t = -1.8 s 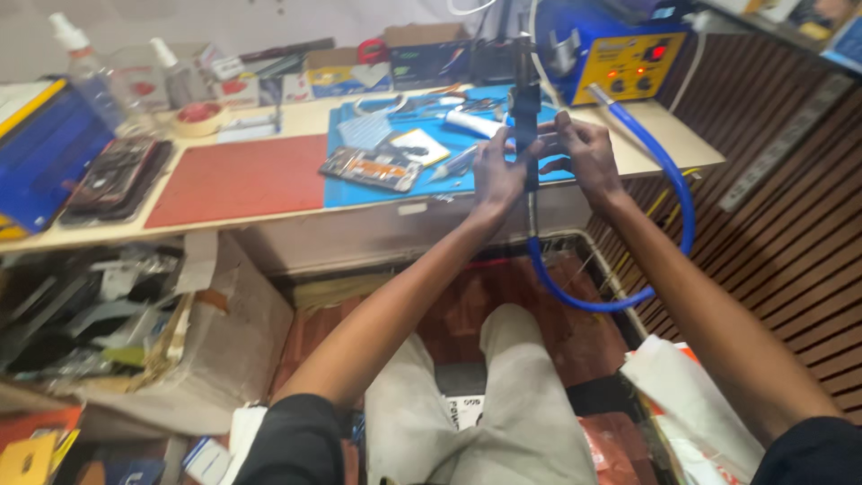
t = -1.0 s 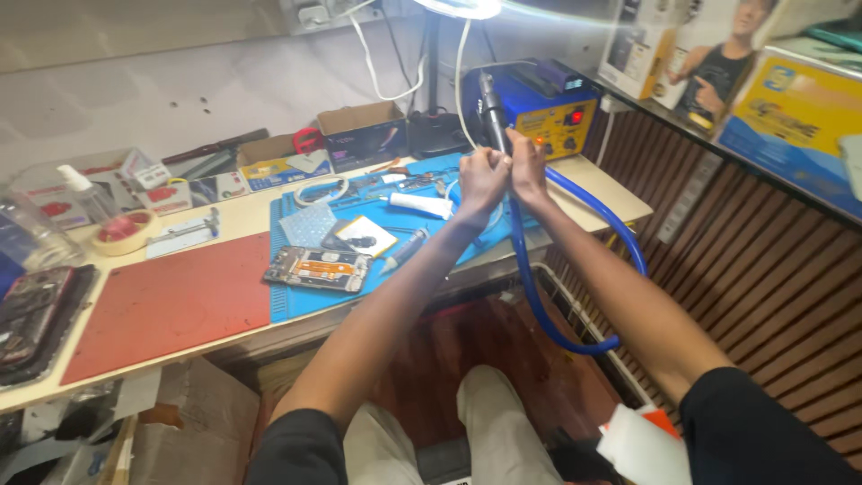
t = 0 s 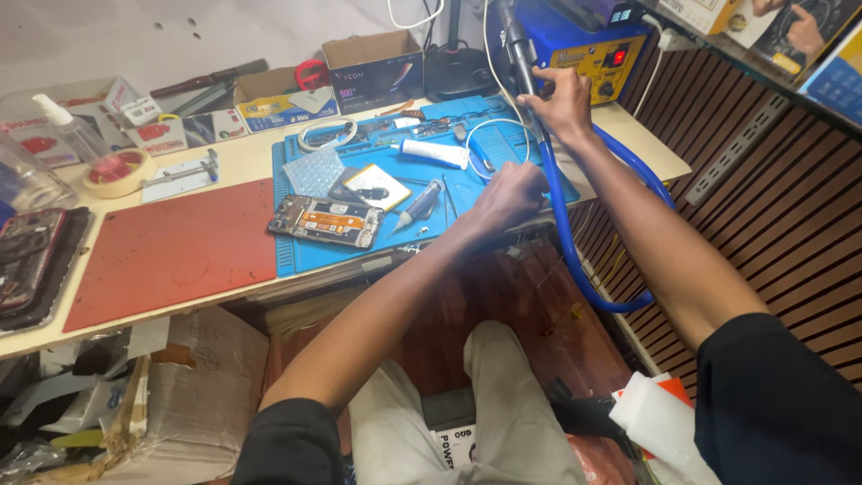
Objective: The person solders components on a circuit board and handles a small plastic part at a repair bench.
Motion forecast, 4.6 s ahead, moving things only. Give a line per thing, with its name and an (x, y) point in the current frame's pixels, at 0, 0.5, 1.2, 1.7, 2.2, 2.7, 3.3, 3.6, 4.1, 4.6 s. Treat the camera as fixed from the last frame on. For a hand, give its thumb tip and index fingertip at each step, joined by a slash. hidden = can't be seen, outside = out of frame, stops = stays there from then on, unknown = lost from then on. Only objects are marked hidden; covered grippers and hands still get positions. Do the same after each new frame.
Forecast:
hot air gun with blue hose: (523, 70) (553, 56) (558, 40) stops
red and yellow soldering iron: hidden hidden hidden hidden hidden (424, 269) (389, 249) (418, 237) (394, 241) (454, 217)
left hand: (541, 196)/(552, 187) (547, 169)/(552, 165) (489, 262)/(491, 254) (500, 276)/(504, 258) (468, 268)/(463, 259) (466, 254)/(477, 244) (473, 247)/(473, 250) (479, 264)/(473, 258) (454, 167)/(447, 156) (429, 215)/(446, 201)
right hand: (522, 102)/(537, 71) (555, 34)/(565, 41) (493, 247)/(497, 247) (586, 296)/(594, 295) (520, 254)/(521, 250) (519, 227)/(520, 221) (443, 200)/(437, 222) (428, 212)/(424, 226) (448, 209)/(425, 199) (472, 128)/(461, 128)

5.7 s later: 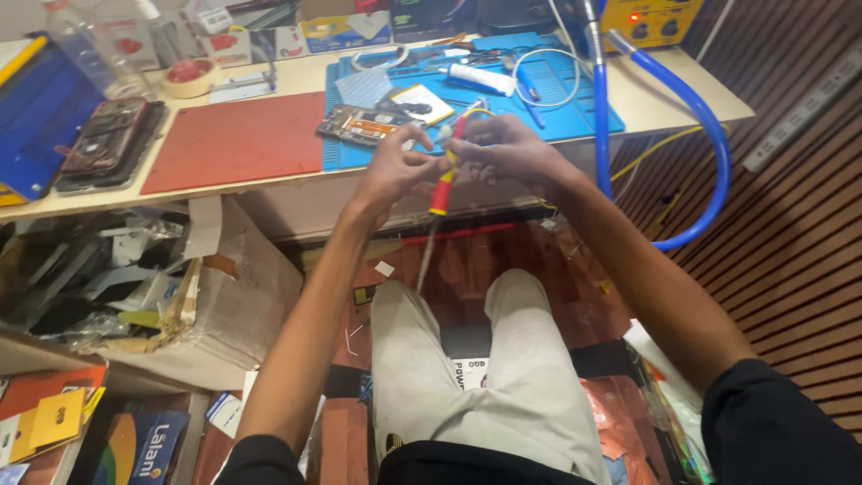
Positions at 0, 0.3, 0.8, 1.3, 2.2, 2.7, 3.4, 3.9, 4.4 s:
red and yellow soldering iron: (442, 193) (466, 136) (539, 98) (544, 89) (531, 89) (537, 102) (528, 108) (524, 109) (519, 115)
small circuit board piece: hidden hidden (423, 165) (439, 163) (418, 145) stops
left hand: (447, 160)/(433, 149) (391, 120)/(398, 119) (426, 166)/(434, 157) (434, 169)/(435, 168) (417, 150)/(410, 140) (431, 157)/(414, 144) (436, 165)/(417, 150) stops
right hand: (456, 147)/(450, 156) (496, 91)/(483, 104) (581, 67)/(563, 73) (595, 65)/(575, 67) (554, 75)/(557, 72) (557, 90)/(558, 88) (549, 92)/(552, 88) (544, 94)/(540, 101) (541, 96)/(540, 107)

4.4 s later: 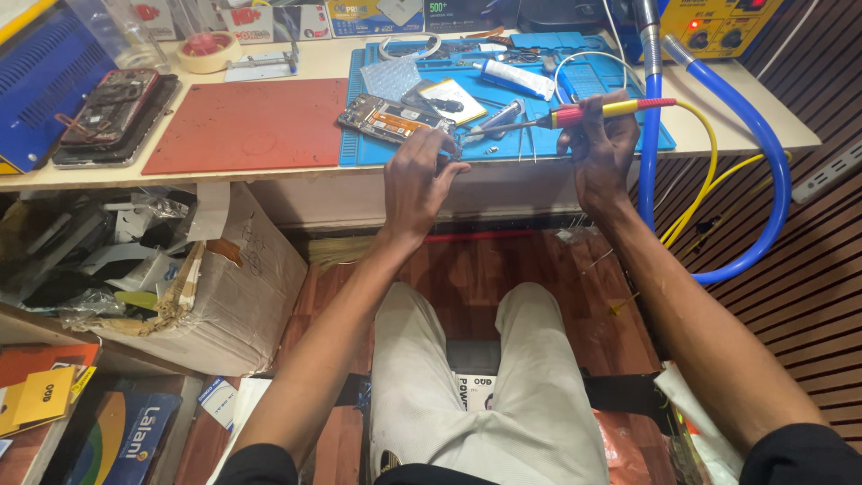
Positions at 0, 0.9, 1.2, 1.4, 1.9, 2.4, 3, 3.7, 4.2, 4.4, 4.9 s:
left hand: (469, 164)/(452, 147) (467, 160)/(460, 151) (470, 158)/(456, 128) stops

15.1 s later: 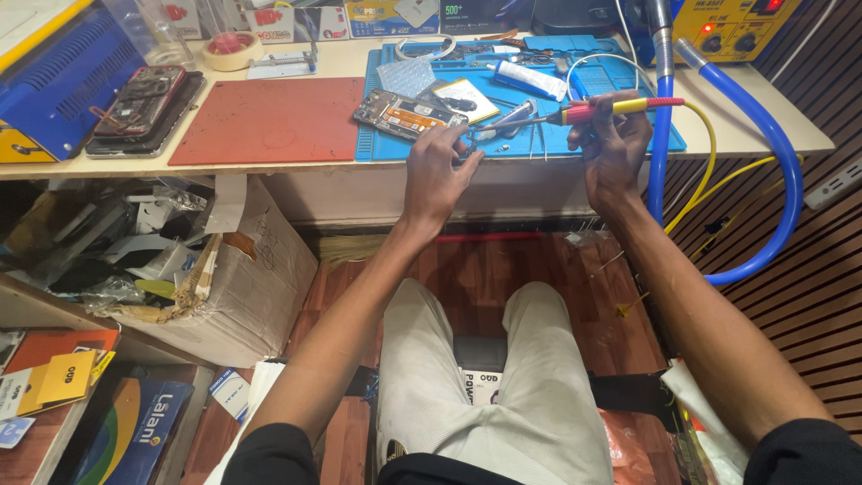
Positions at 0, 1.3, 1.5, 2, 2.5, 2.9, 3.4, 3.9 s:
red and yellow soldering iron: (578, 116) (580, 95) (565, 93) (493, 114) (417, 101) (435, 112) stops
flux syringe: (510, 119) (510, 119) (510, 119) (510, 119) (510, 119) (510, 119) (515, 124) (533, 112)
small circuit board piece: (467, 140) (464, 136) (467, 133) hidden hidden hidden (488, 127) (488, 127)
left hand: (482, 155)/(468, 125) (474, 147)/(465, 120) (476, 142)/(470, 126) (501, 121)/(508, 109) (433, 94)/(434, 95) (447, 126)/(438, 82) (466, 140)/(460, 144) (469, 140)/(459, 142)
right hand: (606, 100)/(602, 105) (609, 89)/(603, 85) (592, 93)/(596, 81) (535, 125)/(524, 111) (519, 145)/(514, 142) (526, 139)/(519, 92) (527, 129)/(525, 108) (543, 114)/(548, 89)

